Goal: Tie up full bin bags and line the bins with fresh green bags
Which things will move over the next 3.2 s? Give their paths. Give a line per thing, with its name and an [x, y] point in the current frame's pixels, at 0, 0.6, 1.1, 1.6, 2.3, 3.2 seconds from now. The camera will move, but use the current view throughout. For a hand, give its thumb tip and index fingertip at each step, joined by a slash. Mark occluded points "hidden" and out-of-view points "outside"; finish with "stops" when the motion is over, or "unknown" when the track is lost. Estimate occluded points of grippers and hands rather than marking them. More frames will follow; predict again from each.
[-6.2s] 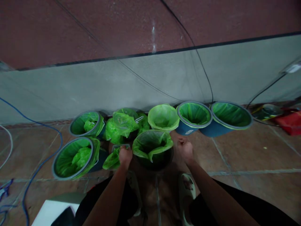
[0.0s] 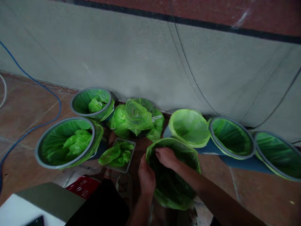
left hand: [149, 163]/[148, 153] [148, 163]/[148, 153] [148, 163]/[148, 153] [148, 164]/[148, 153] [148, 161]/[148, 153] [190, 144]/[190, 146]
right hand: [160, 151]/[159, 154] [168, 140]/[166, 140] [168, 143]/[165, 135] [155, 144]/[153, 145] [198, 154]/[198, 152] [198, 155]/[191, 153]

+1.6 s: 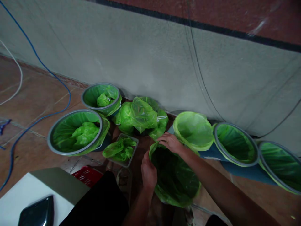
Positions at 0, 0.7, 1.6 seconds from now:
left hand: [150, 161]/[151, 150] [151, 157]/[151, 150] [193, 146]/[192, 147]
right hand: [159, 143]/[156, 143] [200, 156]/[200, 155] [200, 157]/[193, 155]

